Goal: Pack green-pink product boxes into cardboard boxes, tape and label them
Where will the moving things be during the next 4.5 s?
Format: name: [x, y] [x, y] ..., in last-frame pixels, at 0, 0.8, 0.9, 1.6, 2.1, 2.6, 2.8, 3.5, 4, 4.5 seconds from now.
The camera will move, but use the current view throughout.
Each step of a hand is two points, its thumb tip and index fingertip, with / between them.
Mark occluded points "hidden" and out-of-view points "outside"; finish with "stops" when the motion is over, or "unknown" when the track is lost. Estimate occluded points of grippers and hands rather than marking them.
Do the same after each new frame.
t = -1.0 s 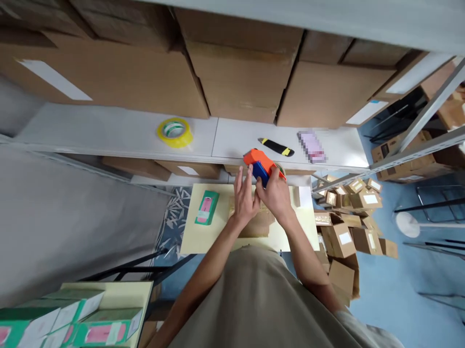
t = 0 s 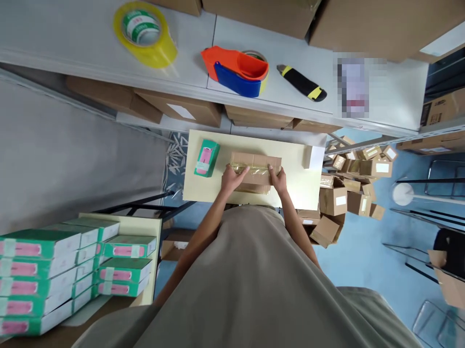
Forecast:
small brown cardboard shipping box: [255, 171] [253, 170] [253, 170] [250, 173] [252, 168] [249, 168] [248, 173] [186, 240] [91, 324] [88, 304]
left hand: [247, 168]/[235, 166] [228, 181]/[231, 174] [226, 174]/[228, 166] [231, 181]/[228, 176] [234, 180]/[237, 165] [235, 178]/[228, 156] [233, 184]/[225, 164] [179, 267]/[167, 256] outside outside/[75, 344]
right hand: [271, 164]/[273, 164] [275, 176]/[274, 179] [280, 170]/[277, 173] [270, 175]/[271, 174] [265, 174]/[274, 170] [277, 174]/[274, 179] [273, 178]/[273, 188] [205, 216]/[225, 217] [105, 284]/[139, 268] [81, 292]/[114, 279]

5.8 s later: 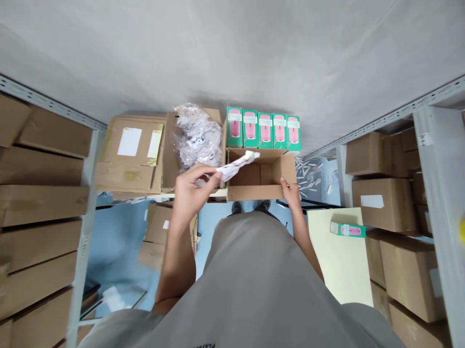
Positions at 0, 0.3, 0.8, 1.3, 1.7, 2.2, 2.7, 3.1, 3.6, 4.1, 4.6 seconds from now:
small brown cardboard shipping box: [261, 174] [261, 174] [260, 175] [261, 175] [261, 177] [261, 176] [260, 179] [269, 184] [321, 240] [361, 283] [362, 284]
long crumpled white packing piece: [234, 167] [240, 172] [247, 174] [247, 174] [247, 174] [247, 174] [247, 174] [247, 174] [295, 209] [341, 254] [368, 277]
small crumpled white packing piece: hidden hidden hidden hidden hidden hidden [237, 170] [280, 185] [329, 239] [364, 288] [369, 292]
left hand: [219, 173]/[220, 173] [236, 175]/[237, 173] [204, 167]/[205, 164] [213, 174]/[218, 170] [211, 170]/[213, 168] [213, 183]/[216, 182] [234, 173]/[234, 165] [262, 186]/[262, 168] [306, 217]/[309, 205] [354, 252]/[352, 248] [356, 237]/[352, 228]
right hand: [280, 176]/[283, 191] [280, 176]/[283, 192] [280, 176]/[286, 193] [280, 177]/[280, 189] [280, 179]/[283, 193] [280, 179]/[282, 193] [279, 180]/[280, 193] [294, 193]/[289, 202] unknown

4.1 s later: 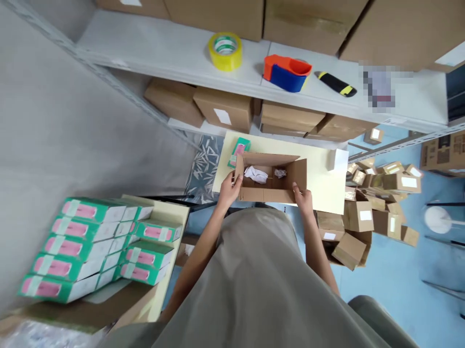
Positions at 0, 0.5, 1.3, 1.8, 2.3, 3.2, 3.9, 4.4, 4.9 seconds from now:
small brown cardboard shipping box: [270, 178] [278, 172] [281, 172] [281, 172] [278, 169] [191, 212] [84, 303] [108, 284] [112, 282]
green and pink product box: [240, 151] [239, 153] [256, 144] [272, 171] [272, 169] [204, 203] [134, 273] stops
long crumpled white packing piece: [256, 175] [270, 166] [270, 166] hidden hidden [179, 204] [107, 296] [115, 289] [115, 289]
small crumpled white packing piece: [280, 173] [288, 166] [288, 166] hidden hidden [209, 183] [131, 252] [134, 250] [134, 250]
left hand: [240, 176]/[241, 172] [240, 157]/[234, 154] [256, 167]/[247, 151] [255, 174]/[264, 160] [255, 169]/[262, 156] [173, 231]/[180, 240] [88, 340]/[101, 324] [53, 344]/[52, 340] outside
right hand: [292, 181]/[291, 194] [299, 177]/[297, 183] [295, 168]/[290, 167] [293, 182]/[291, 162] [295, 177]/[294, 162] [224, 188]/[231, 186] [126, 248]/[145, 237] [118, 255]/[145, 239] [124, 251]/[145, 239]

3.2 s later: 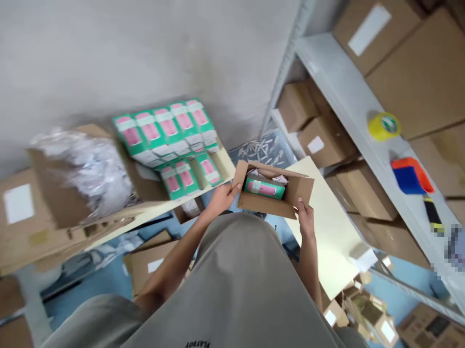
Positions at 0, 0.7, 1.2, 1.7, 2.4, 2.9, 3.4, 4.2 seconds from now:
small brown cardboard shipping box: [271, 190] [163, 173] [174, 174] [177, 176] [178, 177] [175, 178] [165, 176] [242, 190]
green and pink product box: [264, 189] [179, 182] [176, 184] [176, 184] [176, 184] [176, 184] [177, 183] [239, 188]
long crumpled white packing piece: [256, 174] [155, 178] [158, 179] [158, 179] [158, 179] [158, 179] [160, 178] [237, 173]
small crumpled white packing piece: [280, 180] [189, 167] [191, 167] [191, 167] [191, 167] [191, 167] [192, 167] [261, 184]
crumpled white packing wad: hidden hidden hidden [59, 162] [163, 183] [163, 183] [165, 184] [231, 187]
crumpled white packing wad: hidden hidden hidden hidden hidden [77, 158] [184, 173] [259, 191]
left hand: [238, 186]/[235, 196] [131, 196]/[141, 194] [95, 171]/[94, 167] [31, 168]/[37, 159] [94, 169]/[91, 163] [82, 158]/[81, 147] [145, 187]/[134, 170] [212, 180]/[215, 169]
right hand: [299, 197]/[293, 197] [202, 165]/[209, 168] [197, 165]/[207, 168] [199, 165]/[207, 169] [200, 167]/[209, 169] [200, 167]/[207, 170] [199, 168]/[205, 174] [268, 201]/[264, 204]

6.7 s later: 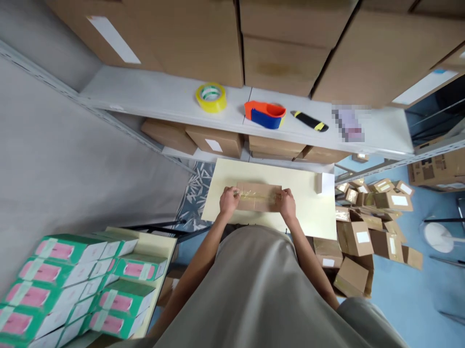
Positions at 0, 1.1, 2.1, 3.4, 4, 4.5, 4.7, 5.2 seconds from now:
orange and blue tape dispenser: [264, 114] [261, 179] [257, 207] [265, 198] [264, 197] [271, 198] [301, 198] [300, 202]
left hand: [237, 195]/[239, 192] [252, 197]/[252, 196] [249, 193]/[246, 193] [230, 192]/[228, 195] [236, 190]/[232, 188] [245, 183]/[248, 183] stops
right hand: [279, 199]/[275, 195] [259, 187]/[258, 185] [255, 217]/[258, 211] [260, 202]/[274, 203] [258, 201]/[274, 201] [265, 203]/[278, 203] [291, 203]/[306, 208] [288, 207]/[302, 208]

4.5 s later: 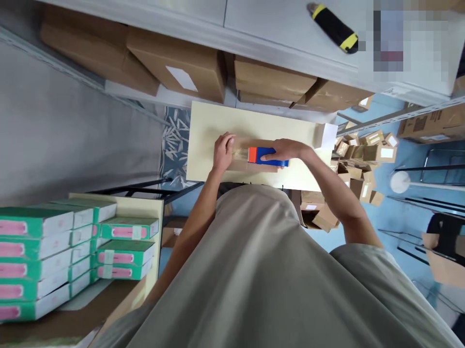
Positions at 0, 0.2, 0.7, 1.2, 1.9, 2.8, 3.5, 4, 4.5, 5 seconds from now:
small brown cardboard shipping box: [251, 155] [253, 154] [252, 154] [253, 155] [250, 156] [248, 142] [244, 146] stops
orange and blue tape dispenser: [267, 156] [303, 156] [298, 159] [292, 157] [295, 160] [294, 162] [290, 159] [277, 190] [289, 215] [299, 190]
left hand: [234, 137]/[237, 137] [234, 137]/[236, 137] [234, 137]/[234, 136] [235, 139]/[233, 133] [227, 155]/[222, 150] [224, 163]/[223, 160] [241, 180]/[239, 177] [265, 192]/[265, 185] [276, 215]/[276, 216] [248, 186]/[246, 187]
right hand: [260, 162]/[274, 162] [291, 162]/[307, 166] [284, 166]/[299, 166] [279, 162]/[285, 161] [286, 158]/[288, 152] [270, 164]/[267, 156] [284, 164]/[286, 165] [275, 197]/[276, 193] [290, 219]/[287, 210] [298, 196]/[302, 190]

